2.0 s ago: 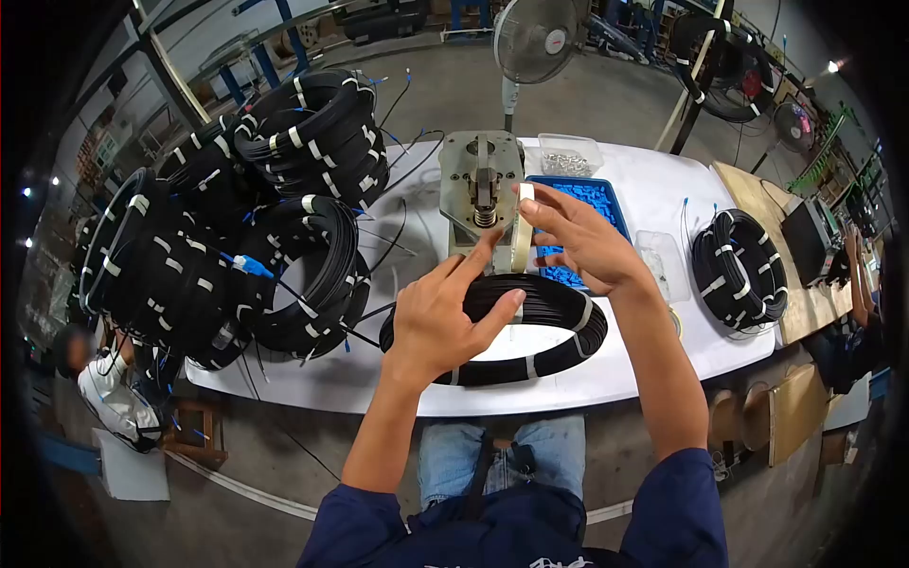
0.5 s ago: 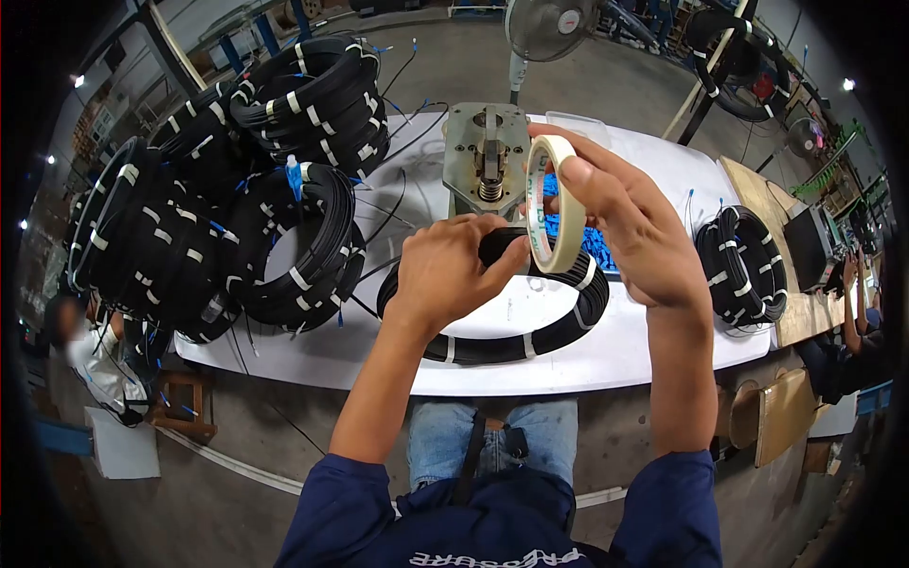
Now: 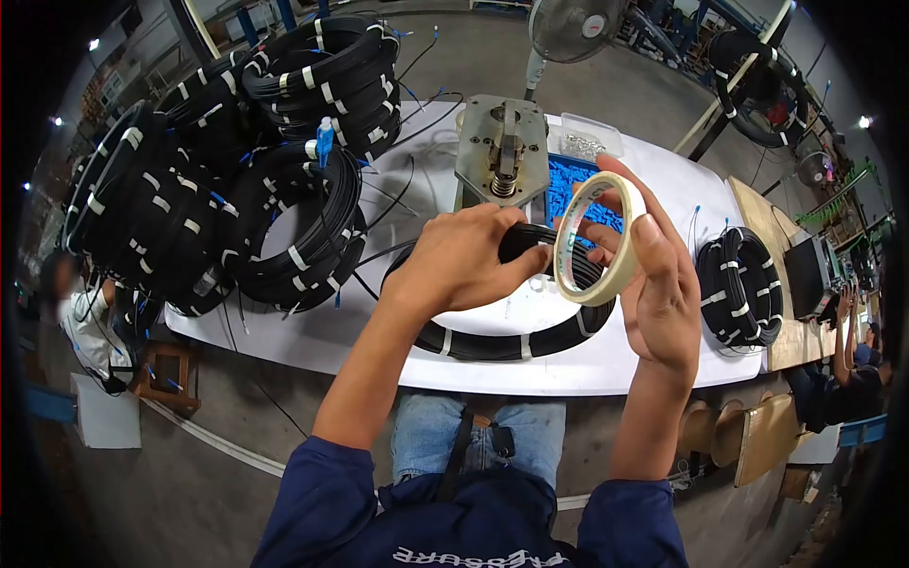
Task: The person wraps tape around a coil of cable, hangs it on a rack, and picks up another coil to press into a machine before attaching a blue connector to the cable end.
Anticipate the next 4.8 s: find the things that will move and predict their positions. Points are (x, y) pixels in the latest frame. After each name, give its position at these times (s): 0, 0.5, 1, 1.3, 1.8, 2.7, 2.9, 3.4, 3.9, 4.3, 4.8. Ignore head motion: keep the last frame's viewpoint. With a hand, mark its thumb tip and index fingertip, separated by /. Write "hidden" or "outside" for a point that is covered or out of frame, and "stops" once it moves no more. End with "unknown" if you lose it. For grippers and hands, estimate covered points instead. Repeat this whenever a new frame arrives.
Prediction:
roll of masking tape: (598, 239) (578, 303) (593, 293) (587, 301) (532, 315) (503, 288) (506, 285) (501, 286) (491, 298) (503, 299) (495, 305)
left hand: (545, 249)/(506, 237) (533, 258)/(506, 236) (540, 249)/(515, 228) (536, 264)/(528, 222) (525, 253)/(509, 216) (532, 262)/(489, 223) (525, 262)/(487, 222) (527, 262)/(491, 218) (530, 271)/(498, 228) (535, 274)/(502, 226) (499, 259)/(500, 231)
right hand: (640, 219)/(603, 169) (590, 328)/(621, 209) (635, 313)/(631, 203) (628, 319)/(629, 218) (509, 363)/(577, 254) (519, 278)/(526, 264) (520, 272)/(521, 259) (520, 264)/(511, 259) (524, 272)/(517, 274) (521, 280)/(515, 269) (466, 308)/(471, 285)

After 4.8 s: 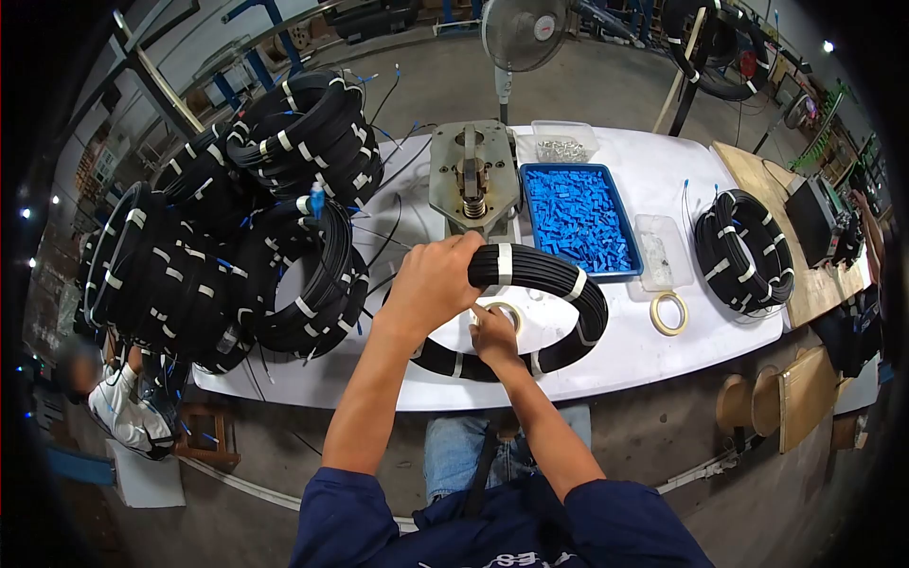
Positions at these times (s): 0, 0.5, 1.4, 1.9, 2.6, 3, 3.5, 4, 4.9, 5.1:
black cable coil with white tape bands: (496, 312) (497, 311) (490, 329) (486, 331) (472, 295) (466, 295) (449, 293) (455, 296) (434, 302) (455, 303)
roll of masking tape: (498, 321) (555, 338) stops
left hand: (476, 277)/(472, 251) (492, 285)/(475, 255) (436, 340)/(418, 302) (424, 346)/(426, 307) (397, 336)/(372, 279) (387, 326)/(370, 292) (410, 290)/(398, 249) (408, 287)/(396, 256) (414, 290)/(405, 257) (437, 288)/(432, 260)
right hand: (470, 328)/(471, 306) (535, 331)/(537, 319) (564, 324)/(567, 302) (546, 333)/(555, 286) (570, 301)/(569, 276) (556, 296)/(560, 263) (511, 294)/(508, 255) (517, 291)/(515, 258) (503, 300)/(500, 267) (517, 316)/(528, 257)

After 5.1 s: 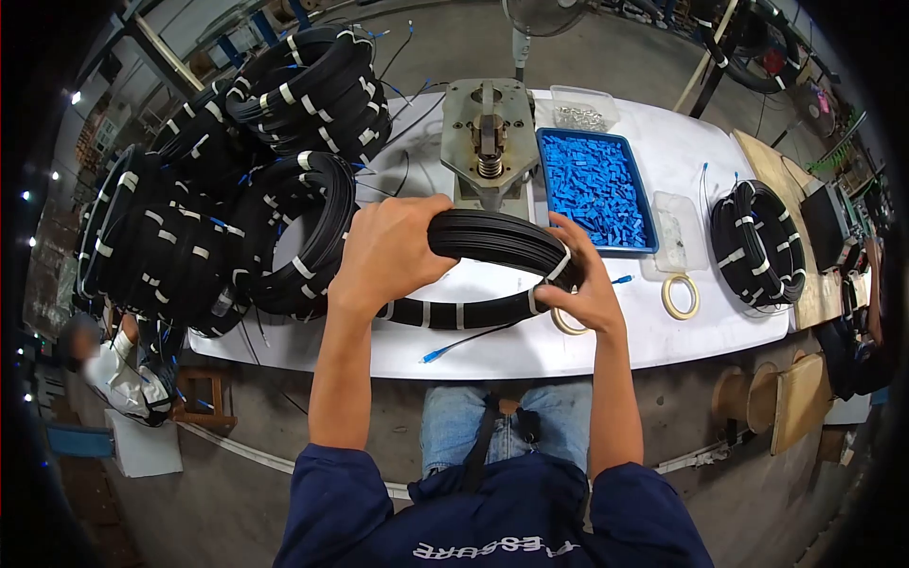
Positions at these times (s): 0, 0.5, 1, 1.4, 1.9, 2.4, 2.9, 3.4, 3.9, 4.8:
black cable coil with white tape bands: (466, 268) (476, 269) (476, 263) (471, 257) (466, 257) (468, 259) (469, 260) (471, 258) (481, 262) (485, 258)
roll of masking tape: (571, 315) (571, 315) (576, 314) (571, 309) (555, 270) (533, 270) (512, 269) (513, 278) (509, 285) (513, 276)
left hand: (447, 252)/(443, 221) (471, 253)/(465, 224) (474, 244)/(471, 211) (480, 232)/(474, 196) (469, 225)/(473, 183) (471, 230)/(478, 187) (466, 239)/(496, 189) (473, 251)/(511, 219) (487, 252)/(528, 222) (494, 244)/(529, 214)
right hand: (532, 286)/(546, 224) (611, 282)/(611, 267) (555, 332)/(562, 328) (603, 334)/(588, 322) (593, 307)/(565, 260) (555, 312)/(544, 294) (534, 318)/(522, 297) (548, 315)/(517, 298) (522, 295)/(529, 260) (518, 295)/(520, 270)

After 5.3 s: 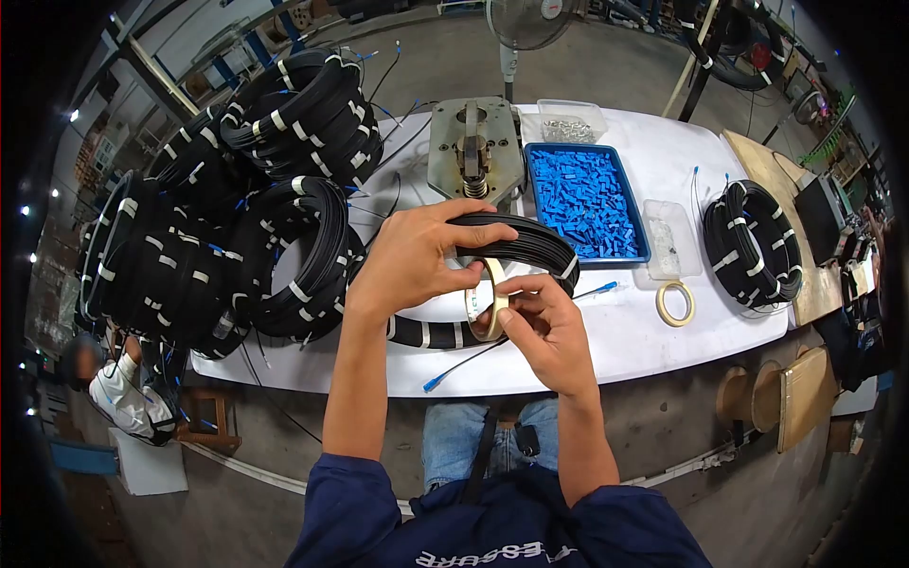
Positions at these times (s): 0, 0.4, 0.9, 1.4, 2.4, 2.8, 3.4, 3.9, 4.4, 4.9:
black cable coil with white tape bands: (466, 281) (463, 281) (459, 278) (458, 276) (452, 283) (442, 281) (446, 280) (441, 285) (432, 300) (430, 302)
roll of masking tape: (487, 297) (486, 295) (490, 292) (483, 284) (471, 290) (464, 283) (464, 281) (461, 269) (446, 212) (428, 208)
left hand: (473, 266)/(504, 232) (470, 266)/(502, 230) (451, 263)/(498, 221) (463, 255)/(478, 196) (467, 252)/(455, 213) (442, 238)/(446, 202) (457, 257)/(445, 212) (455, 256)/(434, 209) (449, 287)/(427, 234) (441, 291)/(442, 234)
right hand: (501, 313)/(498, 292) (502, 311)/(503, 280) (501, 290)/(530, 280) (482, 274)/(516, 277) (465, 286)/(488, 303) (468, 286)/(494, 302) (464, 274)/(490, 291) (455, 257)/(467, 270) (448, 269)/(467, 247) (445, 279)/(454, 261)

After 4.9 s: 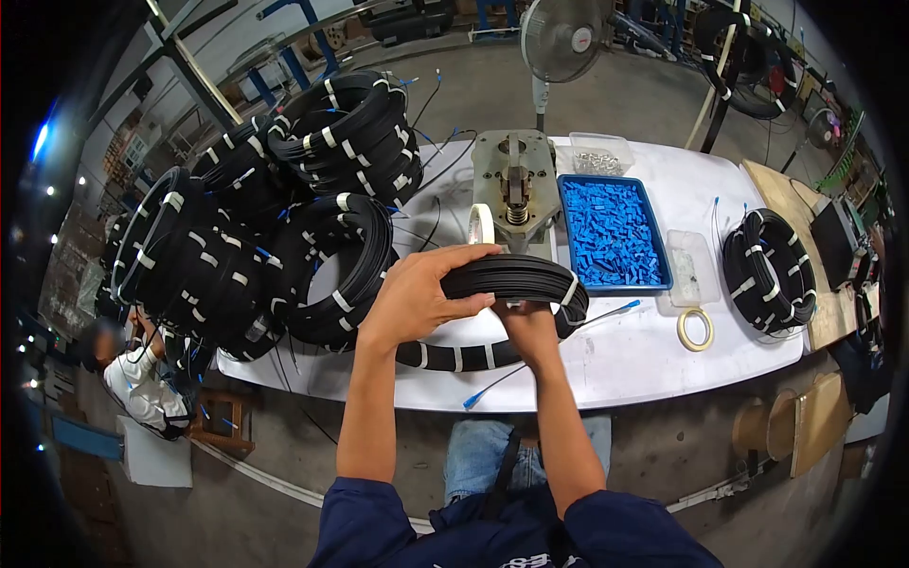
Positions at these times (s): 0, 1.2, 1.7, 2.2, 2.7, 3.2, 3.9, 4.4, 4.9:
black cable coil with white tape bands: (479, 312) (476, 309) (484, 309) (476, 299) stops
roll of masking tape: (481, 229) (497, 179) (481, 158) (510, 274) (511, 328) (514, 329) (481, 312) (496, 324) (482, 313)
left hand: (490, 303)/(492, 252) (489, 295)/(455, 247) (502, 291)/(466, 246) (491, 270)/(461, 230) (496, 267)/(469, 229) (496, 262)/(473, 227) (485, 272)/(473, 235) (478, 265)/(460, 234) (480, 272)/(457, 233)
right hand: (488, 295)/(496, 280) (499, 117)/(464, 164) (446, 87)/(440, 134) (499, 269)/(467, 248) (499, 357)/(482, 317) (505, 364)/(486, 319) (469, 333)/(482, 312) (488, 323)/(491, 314) (480, 275)/(480, 278)

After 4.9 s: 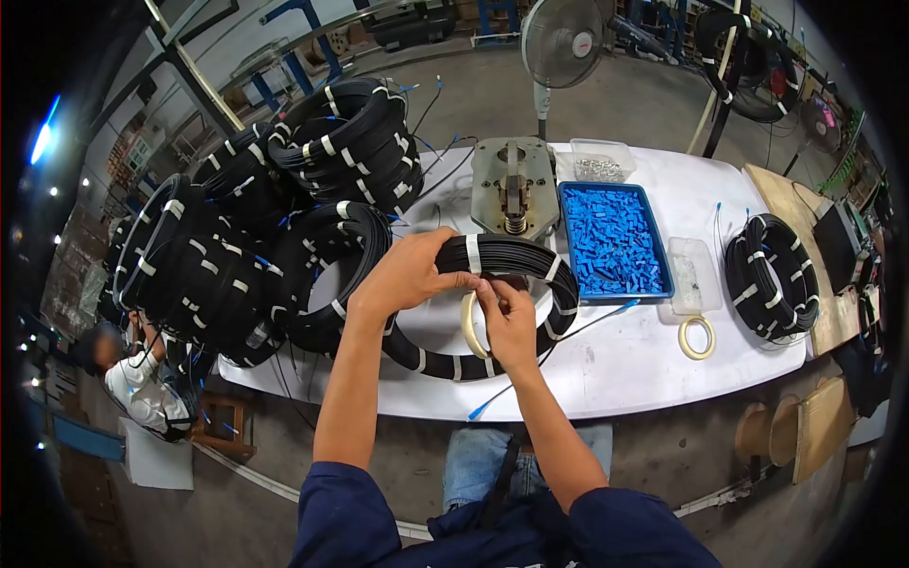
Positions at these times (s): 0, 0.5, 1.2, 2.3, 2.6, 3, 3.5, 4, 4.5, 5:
roll of masking tape: (479, 324) (490, 306) (482, 322) (489, 298) (489, 295) (486, 287) (483, 298) (476, 306) (486, 317) (499, 338)
left hand: (476, 283)/(454, 243) (484, 284)/(459, 244) (471, 280)/(463, 244) (471, 280)/(465, 244) (485, 280)/(465, 246) (470, 279)/(453, 251) (461, 283)/(452, 245) (457, 286)/(457, 248) (456, 279)/(447, 252) (412, 296)/(401, 267)
right hand: (477, 286)/(477, 288) (476, 304)/(489, 286) (485, 288)/(484, 292) (486, 281)/(492, 280) (492, 282)/(495, 275) (488, 274)/(488, 266) (478, 280)/(487, 260) (483, 270)/(483, 256) (474, 316)/(473, 309) (524, 355)/(529, 349)

